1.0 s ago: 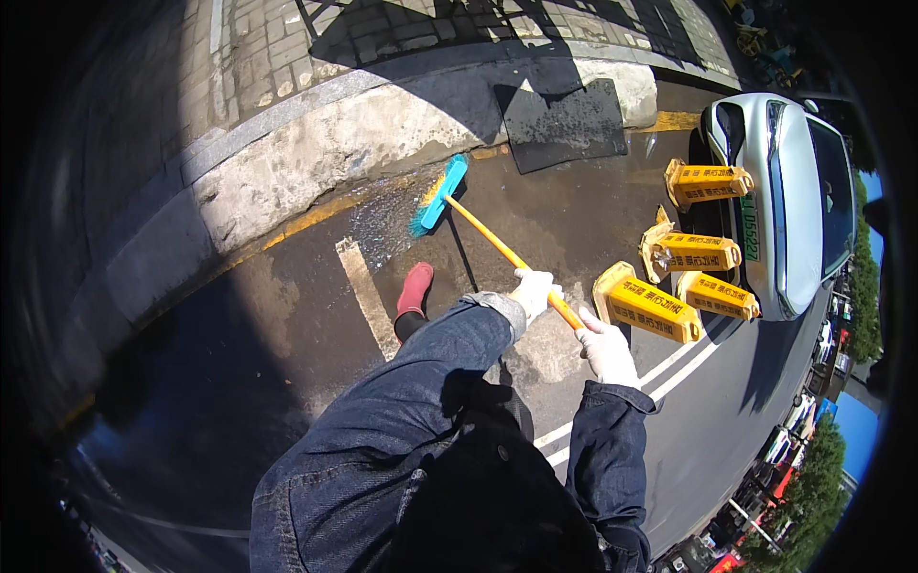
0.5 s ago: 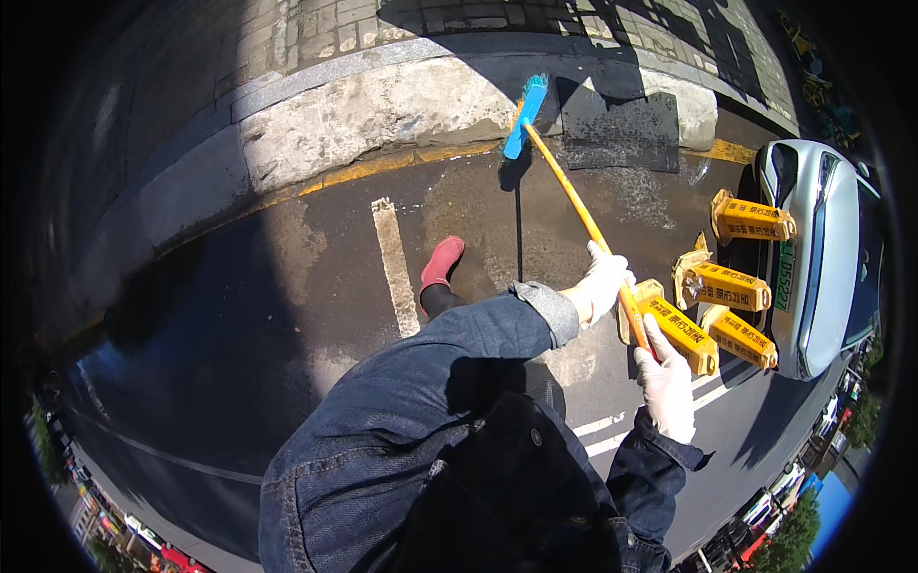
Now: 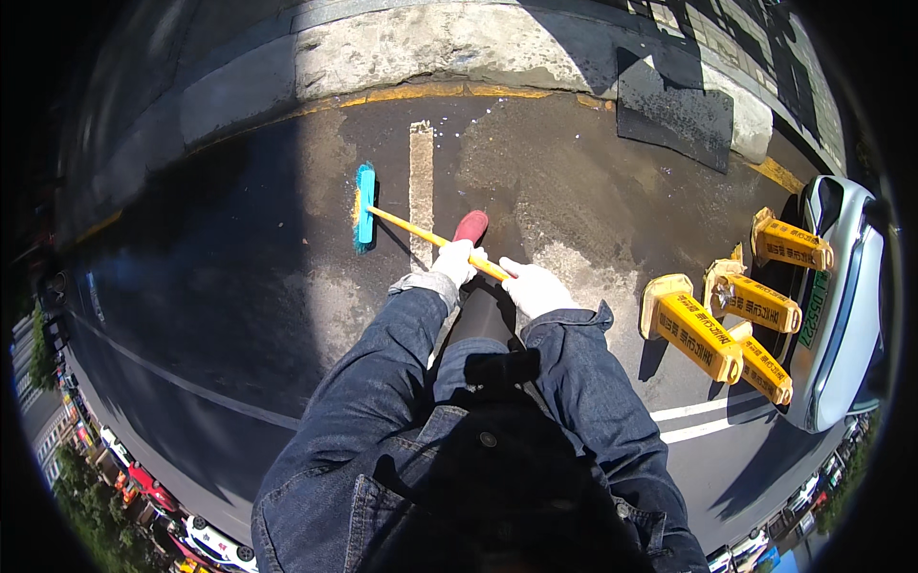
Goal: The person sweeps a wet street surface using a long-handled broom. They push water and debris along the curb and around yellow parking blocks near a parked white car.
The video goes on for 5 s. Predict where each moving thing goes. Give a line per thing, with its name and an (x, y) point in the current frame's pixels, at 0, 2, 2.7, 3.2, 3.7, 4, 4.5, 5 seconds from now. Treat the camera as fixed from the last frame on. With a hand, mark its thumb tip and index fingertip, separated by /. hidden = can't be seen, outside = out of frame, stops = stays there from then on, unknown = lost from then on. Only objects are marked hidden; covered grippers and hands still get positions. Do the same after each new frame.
blue broom with yellow-orange handle: (413, 229) (767, 173) (669, 153) (796, 203) (835, 222) (816, 229) (764, 194) (817, 192)
left hand: (476, 242)/(473, 240) (785, 223)/(773, 223) (704, 193)/(706, 200) (789, 237)/(791, 245) (826, 256)/(822, 255) (799, 241)/(796, 238) (788, 185)/(790, 187) (834, 172)/(837, 175)
right hand: (515, 285)/(512, 262) (820, 281)/(823, 256) (752, 231)/(744, 228) (827, 260)/(819, 255) (843, 272)/(835, 270) (847, 238)/(827, 240) (741, 182)/(736, 174) (811, 153)/(808, 155)

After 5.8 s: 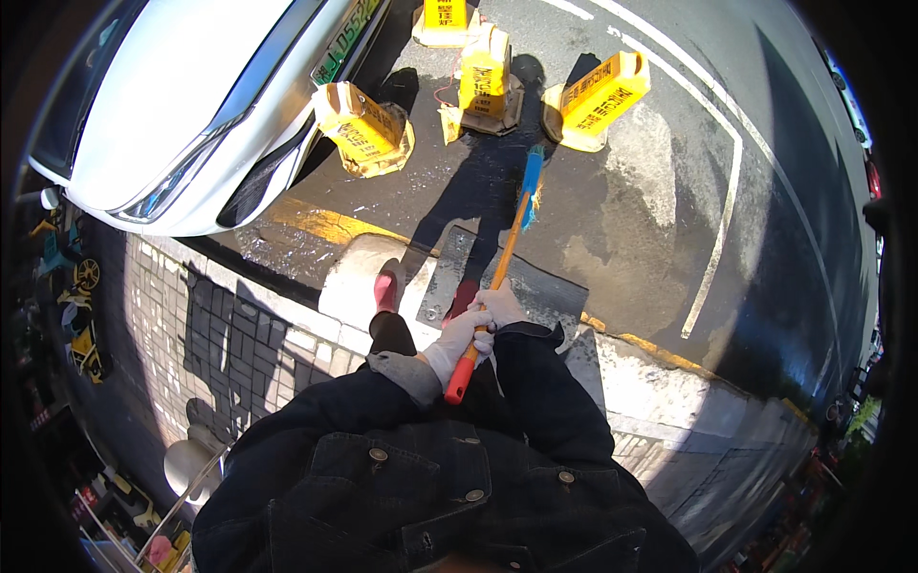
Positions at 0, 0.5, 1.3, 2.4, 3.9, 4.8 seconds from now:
blue broom with yellow-orange handle: (508, 251) (433, 232) (347, 272) (253, 265) (245, 273) (220, 297)
left hand: (492, 317)/(488, 314) (392, 265)/(396, 269) (335, 345)/(332, 342) (241, 307)/(241, 309) (233, 315)/(233, 320) (198, 346)/(198, 345)
right hand: (479, 296)/(490, 288) (407, 281)/(410, 276) (340, 328)/(353, 313) (253, 305)/(265, 293) (239, 307)/(250, 298) (218, 334)/(235, 324)

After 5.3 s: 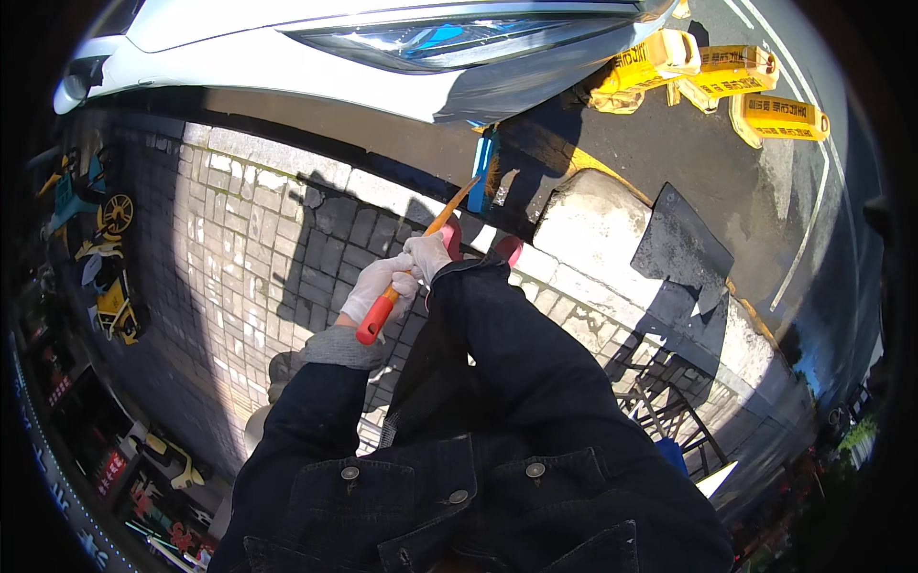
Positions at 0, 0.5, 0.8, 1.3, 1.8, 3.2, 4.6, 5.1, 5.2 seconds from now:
blue broom with yellow-orange handle: (445, 215) (439, 238) (525, 262) (379, 199) (487, 237) (411, 245) (767, 265) (815, 278) (820, 280)
left hand: (411, 254)/(414, 261) (425, 313)/(426, 305) (493, 309)/(494, 314) (348, 248)/(352, 253) (449, 306)/(448, 304) (374, 297)/(374, 294) (773, 258)/(763, 261) (822, 260)/(815, 267) (826, 262)/(821, 270)
right hand: (406, 248)/(424, 239) (409, 283)/(420, 263) (479, 287)/(494, 282) (343, 237)/(364, 224) (446, 273)/(463, 258) (466, 289)/(456, 290) (682, 388)/(674, 384) (723, 377)/(714, 375) (741, 375)/(732, 373)

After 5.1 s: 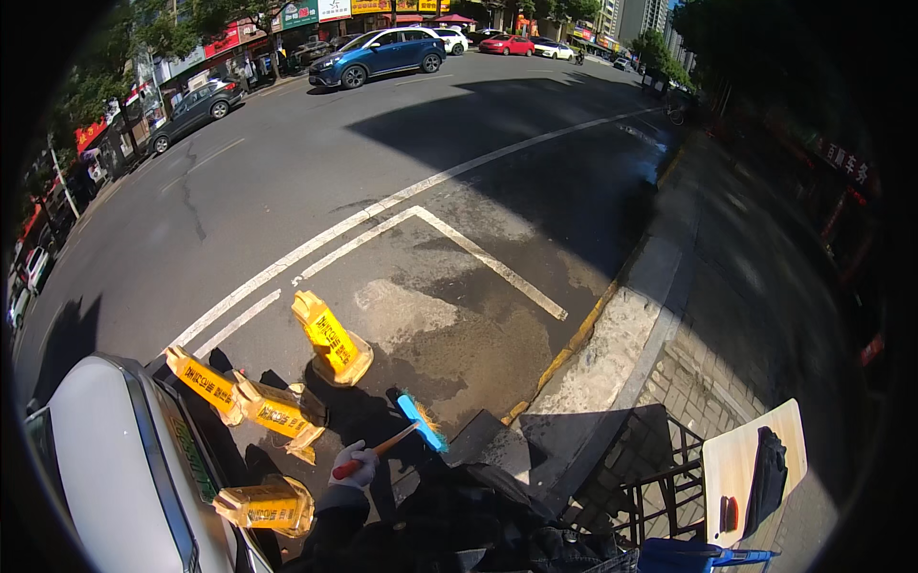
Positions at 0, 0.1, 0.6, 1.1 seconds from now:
blue broom with yellow-orange handle: (393, 440) (403, 419) (426, 317) (470, 224)
left hand: (361, 440)/(375, 447) (372, 418)/(385, 425) (407, 306)/(405, 305) (459, 216)/(456, 216)
right hand: (564, 505)/(563, 511) (576, 465)/(576, 471) (565, 287)/(565, 290) (592, 320)/(590, 327)

